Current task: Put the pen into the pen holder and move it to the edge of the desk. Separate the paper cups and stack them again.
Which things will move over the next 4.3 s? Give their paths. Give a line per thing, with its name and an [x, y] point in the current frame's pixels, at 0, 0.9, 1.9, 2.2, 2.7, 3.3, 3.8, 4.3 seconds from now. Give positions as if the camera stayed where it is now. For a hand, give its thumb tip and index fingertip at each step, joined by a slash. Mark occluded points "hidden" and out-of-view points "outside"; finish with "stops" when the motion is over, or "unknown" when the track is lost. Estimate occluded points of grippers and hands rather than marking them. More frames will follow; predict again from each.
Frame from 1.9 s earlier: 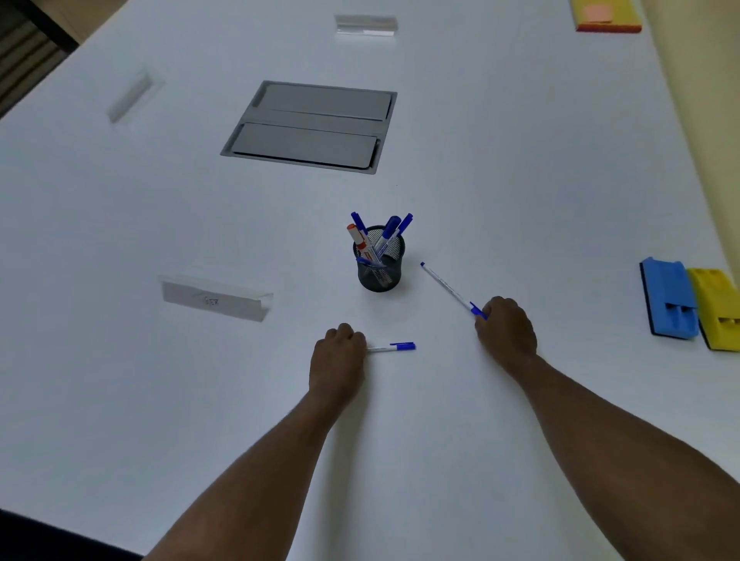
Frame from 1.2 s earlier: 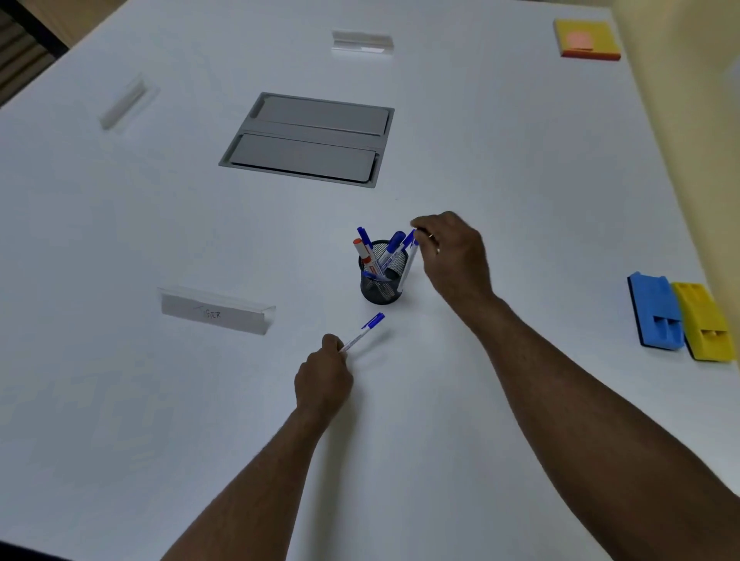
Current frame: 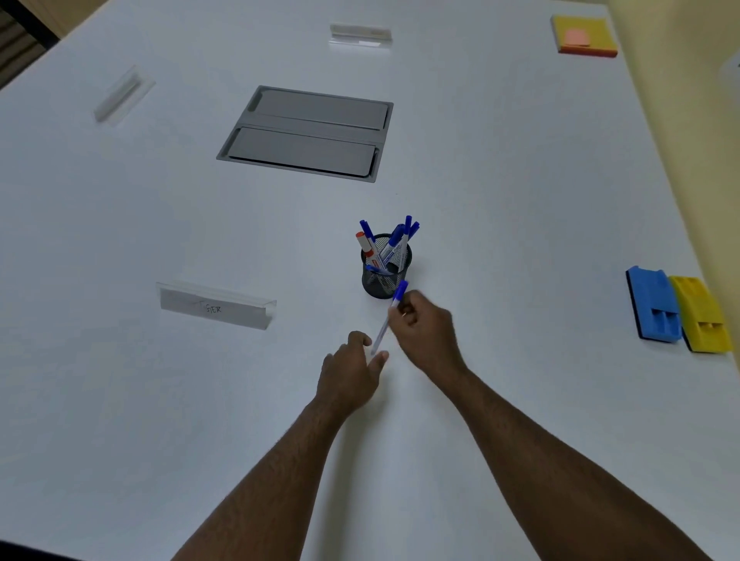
white pen with blue cap: [387, 320] [379, 270] hidden hidden hidden hidden hidden hidden
black mesh pen holder: [385, 268] [384, 268] [637, 364] [694, 392] [721, 421] stops
white paper cup: hidden hidden outside outside outside outside [662, 463] [531, 435]
left hand: [383, 350]/[366, 340] [371, 384]/[352, 336] [407, 402]/[390, 354] [445, 431]/[427, 378] [483, 444]/[457, 394] [486, 449]/[461, 395] [561, 478]/[511, 406] [542, 419]/[515, 399]
right hand: [391, 305]/[394, 310] [393, 283]/[404, 261] [666, 393]/[676, 386] [721, 418]/[723, 415] outside outside [674, 447]/[662, 444] [539, 426]/[521, 426]

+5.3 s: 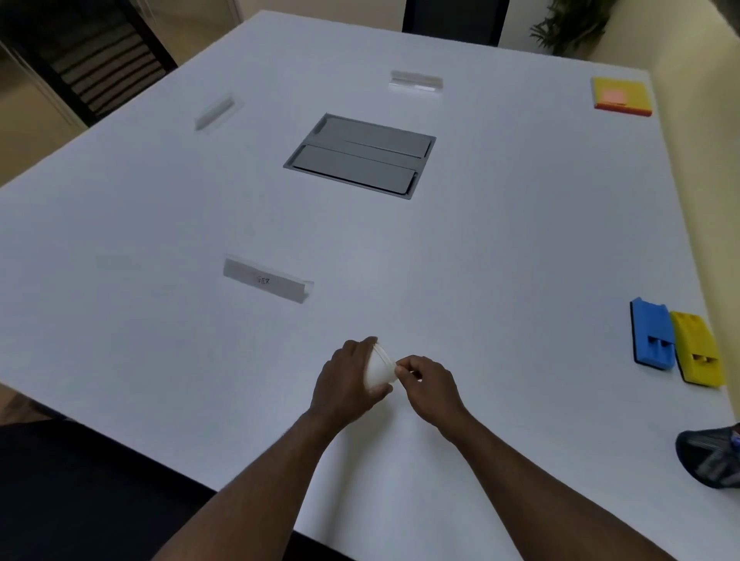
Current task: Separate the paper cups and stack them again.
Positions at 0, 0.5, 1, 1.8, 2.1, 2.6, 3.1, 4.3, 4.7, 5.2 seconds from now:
white paper cup: hidden [370, 341] [386, 296] [372, 293] stops
white paper cup: [377, 368] [350, 352] [311, 350] [315, 359] [269, 388] hidden hidden outside outside outside
left hand: [391, 387]/[371, 338] [361, 372]/[343, 327] [328, 355]/[298, 334] [338, 357]/[307, 338] [284, 356]/[256, 341] unknown
right hand: [399, 367]/[395, 373] [385, 339]/[381, 344] [390, 302]/[392, 307] [356, 349]/[351, 337] [309, 341]/[298, 328] unknown

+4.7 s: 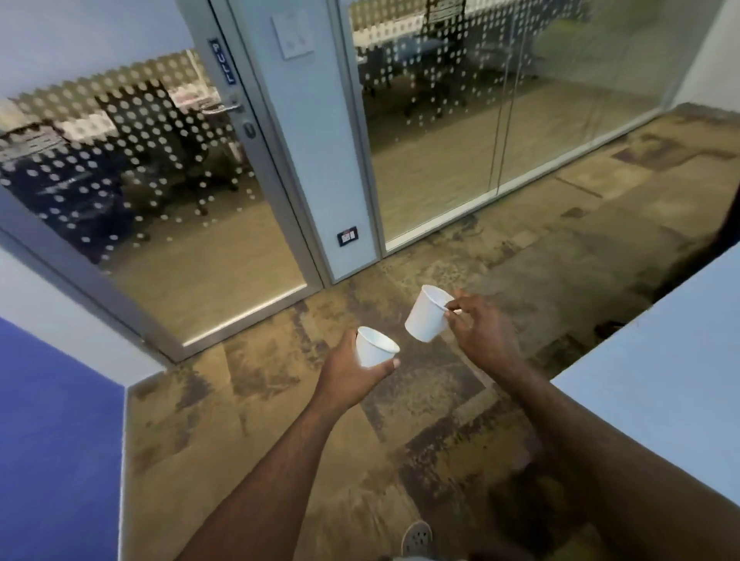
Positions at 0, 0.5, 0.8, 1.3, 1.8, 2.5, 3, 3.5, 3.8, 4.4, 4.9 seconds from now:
white paper cup: [429, 313] [529, 241] [574, 224] [659, 221] outside outside outside stops
white paper cup: [373, 349] [450, 215] [488, 170] [601, 136] [718, 140] outside outside outside outside outside outside
left hand: [402, 358]/[369, 335] [465, 237]/[450, 217] [495, 199]/[485, 181] [607, 171]/[615, 153] [714, 179]/outside outside outside outside outside outside outside
right hand: [449, 318]/[450, 310] [538, 239]/[541, 236] [576, 221]/[580, 219] [655, 208]/[663, 209] outside outside outside outside outside outside outside

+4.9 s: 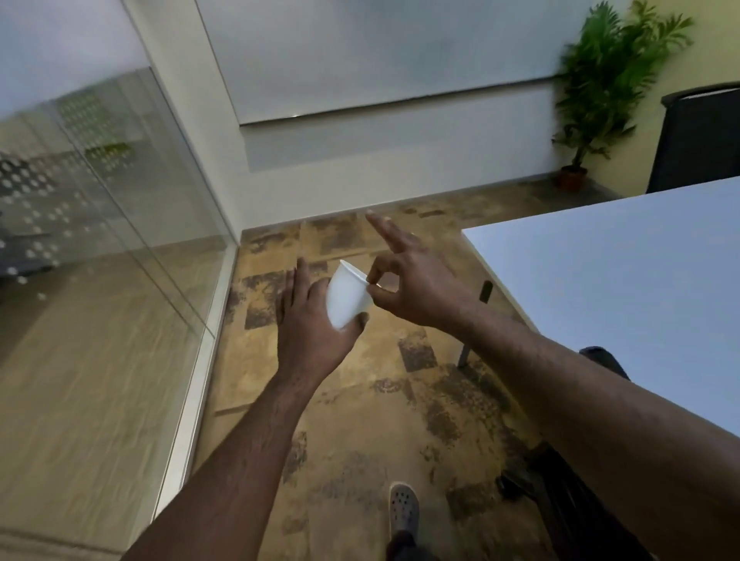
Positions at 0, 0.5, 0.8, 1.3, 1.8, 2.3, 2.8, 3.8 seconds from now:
white paper cup: [347, 295] [338, 221] [346, 191] [395, 148] [474, 127] [574, 140] [672, 160] outside
left hand: [363, 311]/[327, 277] [350, 256]/[332, 242] [357, 220]/[346, 209] [401, 173]/[398, 164] [478, 149]/[477, 145] [569, 155]/[580, 153] [660, 167]/[689, 166] [681, 221]/[735, 224]
right hand: [366, 286]/[371, 285] [349, 238]/[351, 236] [360, 205]/[363, 204] [408, 166]/[410, 165] [485, 141]/[487, 142] [576, 145]/[580, 149] [671, 155]/[675, 160] outside

